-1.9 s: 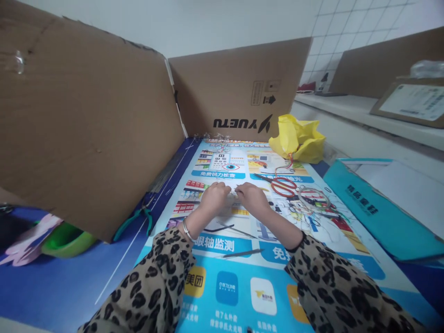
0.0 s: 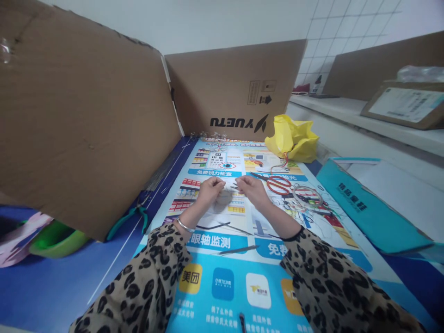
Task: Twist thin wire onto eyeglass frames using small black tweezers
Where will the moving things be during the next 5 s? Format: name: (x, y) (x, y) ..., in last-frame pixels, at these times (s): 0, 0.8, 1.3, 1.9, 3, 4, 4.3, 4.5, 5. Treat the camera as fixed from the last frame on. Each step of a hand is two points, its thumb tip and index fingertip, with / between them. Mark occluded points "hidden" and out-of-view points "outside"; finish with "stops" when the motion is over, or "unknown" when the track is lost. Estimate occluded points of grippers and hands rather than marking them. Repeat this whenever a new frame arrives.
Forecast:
thin wire eyeglass frame: (230, 190) (221, 189) (224, 189) (227, 193) (226, 195) (225, 197) stops
left hand: (226, 183)/(224, 187) (223, 172)/(217, 174) (221, 167)/(226, 170) (221, 172)/(225, 175) (226, 173)/(229, 174) (228, 177)/(230, 178) stops
right hand: (238, 182)/(236, 183) (240, 189)/(244, 187) (237, 187)/(241, 185) (242, 188)/(243, 183) (244, 188)/(245, 182) stops

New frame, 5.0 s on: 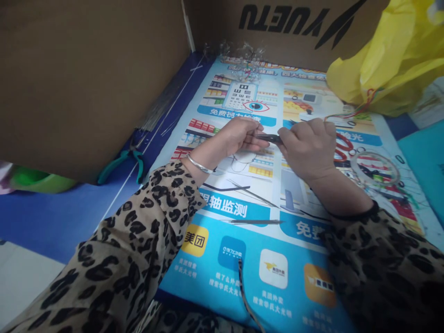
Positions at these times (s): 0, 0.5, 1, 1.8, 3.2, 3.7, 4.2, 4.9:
left hand: (260, 127)/(263, 128) (260, 127)/(264, 129) (262, 125)/(264, 128) (269, 125)/(269, 133) (264, 125)/(274, 125) stops

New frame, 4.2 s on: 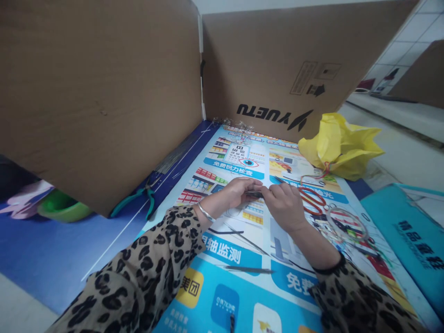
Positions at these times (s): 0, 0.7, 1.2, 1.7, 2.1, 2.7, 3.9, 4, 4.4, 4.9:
small black plier-like tweezers: (257, 194) (257, 194) (259, 195) (257, 198) (271, 190) (267, 187) (266, 189) (266, 189) (264, 189) (261, 186)
thin wire eyeglass frame: (246, 202) (247, 201) (249, 200) (250, 203) (254, 192) (257, 197) (240, 198) (240, 198) (237, 198) (235, 196)
left hand: (256, 183)/(261, 184) (256, 182)/(261, 184) (261, 179)/(265, 186) (264, 189)/(268, 192) (259, 181)/(265, 180) (268, 185)/(273, 187) (239, 192)/(236, 190) (238, 192)/(234, 189) (233, 188)/(227, 185) (231, 184)/(228, 184)
right hand: (268, 194)/(264, 194) (268, 193)/(264, 193) (266, 196)/(267, 199) (262, 201)/(263, 201) (264, 190)/(261, 188) (261, 193)/(257, 186) (262, 192)/(260, 192) (261, 192)/(260, 193) (260, 192)/(259, 193) (256, 189)/(255, 190)

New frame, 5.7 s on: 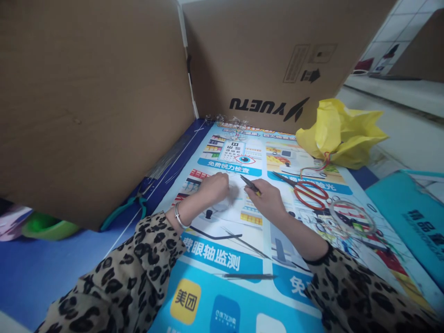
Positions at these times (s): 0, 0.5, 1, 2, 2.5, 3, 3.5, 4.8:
small black plier-like tweezers: (252, 186) (253, 187) (250, 187) (263, 179) (262, 180) (258, 190) (255, 191) (255, 194)
thin wire eyeglass frame: (231, 194) (235, 196) (236, 196) (242, 196) (241, 196) (239, 195) (239, 197) (239, 200)
left hand: (225, 185)/(225, 184) (229, 188)/(231, 187) (230, 188)/(231, 188) (245, 189)/(241, 195) (243, 188)/(241, 192) (238, 187)/(240, 189) (241, 189)/(240, 191) (241, 194)/(240, 195)
right hand: (247, 188)/(247, 188) (248, 189)/(247, 188) (248, 189)/(247, 188) (254, 184)/(255, 184) (254, 184)/(254, 186) (261, 193)/(259, 190) (262, 193)/(262, 192) (259, 196)/(264, 196)

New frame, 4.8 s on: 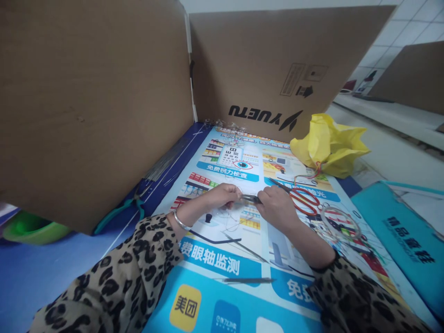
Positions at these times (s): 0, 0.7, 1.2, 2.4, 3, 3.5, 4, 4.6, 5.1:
small black plier-like tweezers: (253, 199) (252, 200) (259, 196) (260, 194) (262, 190) (265, 186) (262, 186) (255, 189) (257, 188)
thin wire eyeglass frame: (239, 204) (239, 204) (236, 198) (243, 202) (244, 201) (245, 200) (248, 203) (248, 215) (250, 215)
left hand: (241, 199)/(240, 199) (241, 199)/(240, 200) (235, 187)/(233, 188) (240, 194)/(241, 197) (240, 194)/(240, 195) (244, 194)/(243, 185) (249, 198)/(247, 198) (248, 208)/(247, 207) (250, 208)/(247, 211)
right hand: (257, 200)/(261, 201) (257, 201)/(261, 203) (254, 197)/(258, 201) (253, 196)/(256, 199) (254, 196)/(255, 198) (256, 194)/(257, 195) (254, 195)/(255, 196) (248, 198)/(250, 199) (249, 196)/(251, 198)

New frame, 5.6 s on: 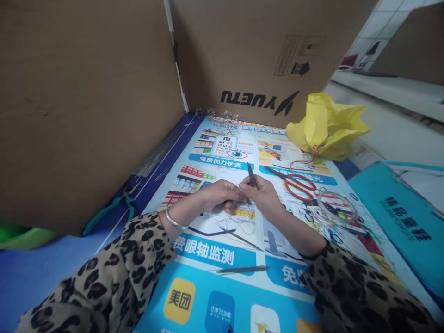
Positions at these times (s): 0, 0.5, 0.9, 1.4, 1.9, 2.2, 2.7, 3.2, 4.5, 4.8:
small black plier-like tweezers: (252, 178) (251, 177) (253, 187) (249, 188) stops
thin wire eyeglass frame: (243, 204) (242, 204) (232, 195) stops
left hand: (245, 199)/(240, 201) (243, 199)/(240, 201) (233, 184)/(232, 187) (234, 187)/(233, 190) stops
right hand: (241, 185)/(244, 186) (241, 185)/(244, 187) (251, 190)/(253, 191) (256, 191)/(257, 191) (258, 192)/(258, 193) (257, 192)/(257, 193) (255, 192)/(256, 192) (255, 192)/(256, 192) (257, 196)/(256, 195) (259, 195)/(257, 195)

